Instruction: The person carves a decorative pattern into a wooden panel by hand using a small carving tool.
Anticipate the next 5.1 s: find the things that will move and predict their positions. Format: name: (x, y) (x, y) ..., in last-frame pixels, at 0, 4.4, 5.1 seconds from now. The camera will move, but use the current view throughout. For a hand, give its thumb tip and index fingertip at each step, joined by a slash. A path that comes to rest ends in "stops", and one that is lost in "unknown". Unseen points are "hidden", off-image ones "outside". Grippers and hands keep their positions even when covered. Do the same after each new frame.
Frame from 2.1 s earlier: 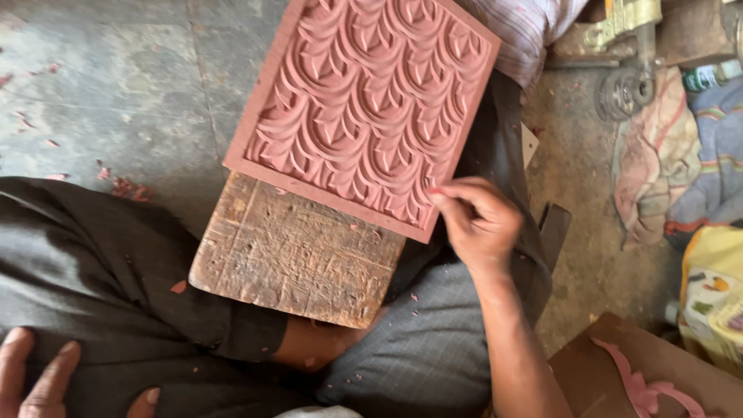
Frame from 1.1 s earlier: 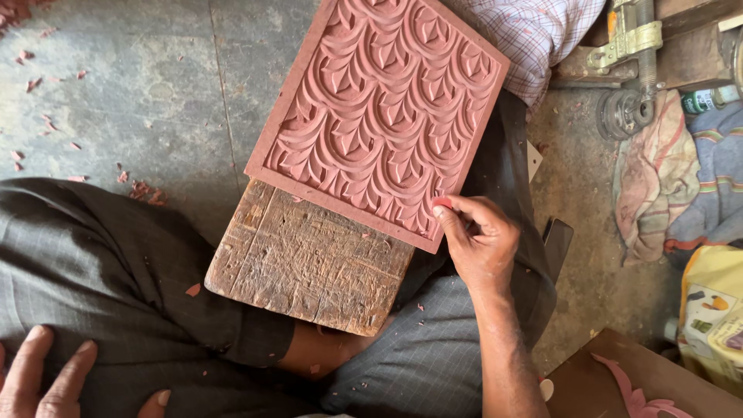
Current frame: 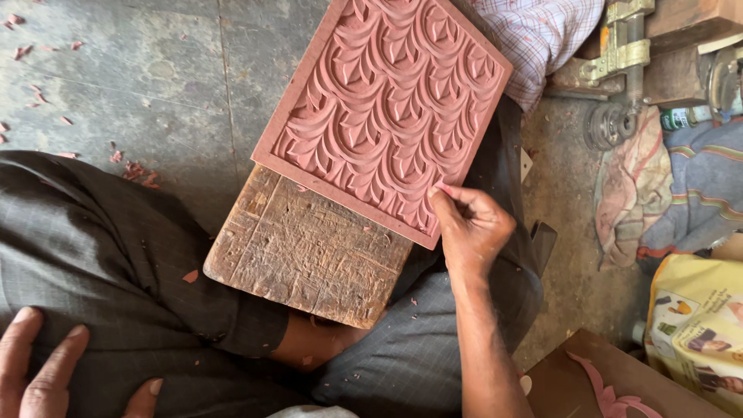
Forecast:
right hand: (441, 196)/(447, 193) (441, 190)/(447, 184) (449, 184)/(456, 178)

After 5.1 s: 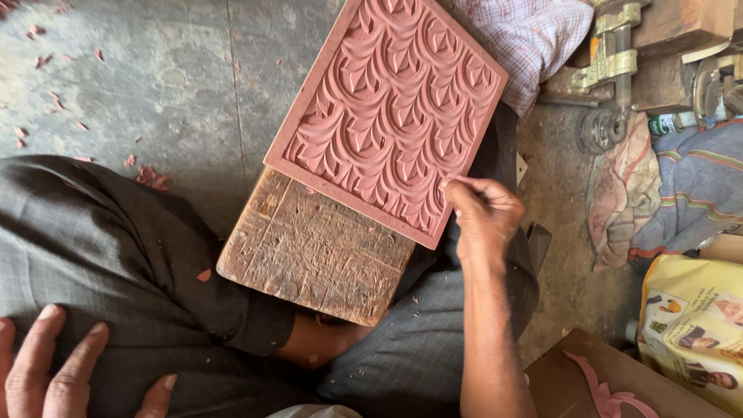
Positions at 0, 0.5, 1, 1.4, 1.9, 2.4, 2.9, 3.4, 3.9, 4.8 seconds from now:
small reddish piece of sandpaper: (448, 180) (436, 183) (442, 200) (436, 191) (440, 194) (449, 209) (439, 194) (442, 195) (446, 199) (449, 188)
right hand: (446, 185)/(453, 179) (437, 194)/(442, 191) (437, 195)/(441, 194) (439, 202)/(445, 202) (440, 198)/(446, 199) (440, 201)/(445, 201) (439, 201)/(445, 200) (439, 200)/(444, 198) (442, 197)/(446, 192) (444, 197)/(449, 192)

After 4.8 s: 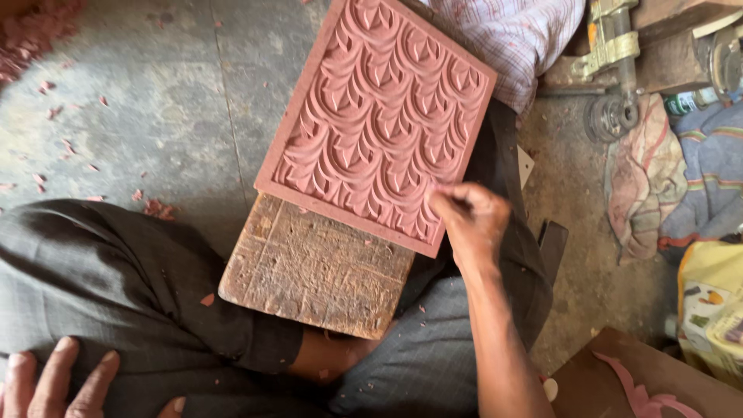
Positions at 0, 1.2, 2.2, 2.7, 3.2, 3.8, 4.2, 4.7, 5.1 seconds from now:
small reddish piece of sandpaper: (439, 188) (435, 196) (434, 200) (463, 205) (436, 202) (497, 215) (430, 191) (414, 200) (407, 188)
pink carved panel: (380, 123) (380, 123) (380, 123) (380, 123) (380, 123) (403, 121) (389, 122) stops
worn wooden block: (318, 271) (318, 271) (318, 271) (318, 271) (318, 271) (352, 273) (354, 279) stops
left hand: (166, 390)/(107, 360) (114, 382)/(106, 352) (150, 397)/(98, 363) unknown
right hand: (435, 198)/(439, 192) (437, 204)/(440, 203) (437, 207)/(441, 205) (461, 207)/(465, 205) (441, 210)/(444, 206) (493, 218)/(502, 215) (424, 199)/(427, 189) (409, 197)/(415, 194) (410, 193)/(416, 191)

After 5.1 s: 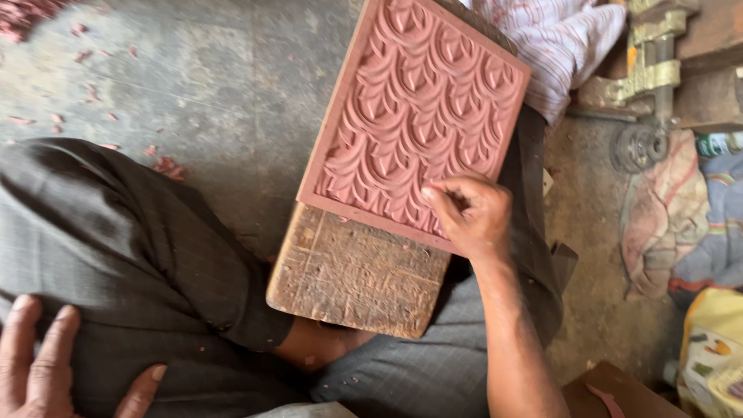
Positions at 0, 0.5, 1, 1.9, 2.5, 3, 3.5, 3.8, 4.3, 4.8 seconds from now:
small reddish piece of sandpaper: (431, 187) (441, 197) (441, 199) (439, 200) (470, 194) (433, 196) (423, 186) (419, 185) (414, 180) (433, 189)
left hand: (153, 367)/(70, 324) (152, 365)/(71, 328) (149, 368)/(72, 323) (152, 365)/(77, 318) (159, 362)/(80, 322) (158, 366)/(81, 318) (159, 361)/(80, 314) (158, 364)/(78, 312) (160, 370)/(86, 321) (163, 358)/(92, 319)
right hand: (434, 193)/(439, 192) (432, 194)/(437, 192) (432, 193)/(438, 191) (430, 195)/(436, 192) (462, 193)/(469, 188) (429, 200)/(431, 192) (423, 191)/(428, 192) stops

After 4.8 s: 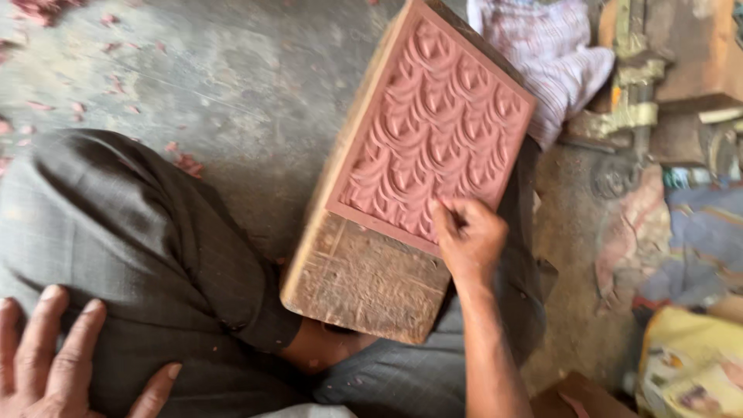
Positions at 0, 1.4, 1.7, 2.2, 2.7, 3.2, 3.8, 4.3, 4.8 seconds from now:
small reddish piece of sandpaper: (441, 201) (434, 194) (452, 202) (438, 207) (433, 188) (436, 206) (433, 194) (434, 189) (435, 183)
right hand: (433, 200)/(435, 198) (432, 199)/(435, 196) (450, 208)/(454, 203) (435, 205)/(441, 204) (432, 199)/(437, 199) (436, 196)/(441, 193) (436, 190)/(441, 186) stops

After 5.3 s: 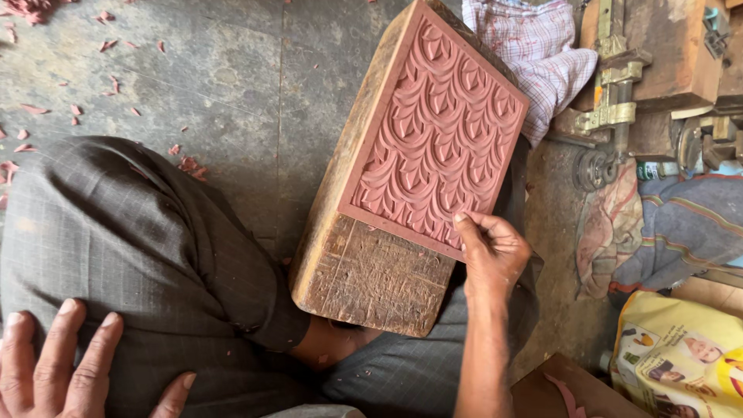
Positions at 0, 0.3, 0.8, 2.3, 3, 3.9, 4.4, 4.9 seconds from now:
small reddish piece of sandpaper: (462, 212) (440, 207) (439, 185) (462, 208) (447, 207) (447, 200) (448, 211) (415, 198)
right hand: (457, 217)/(465, 210) (440, 208)/(444, 204) (439, 199)/(447, 193) (458, 213)/(465, 206) (442, 207)/(447, 204) (443, 204)/(449, 203) (445, 210)/(451, 209) (411, 194)/(414, 192)

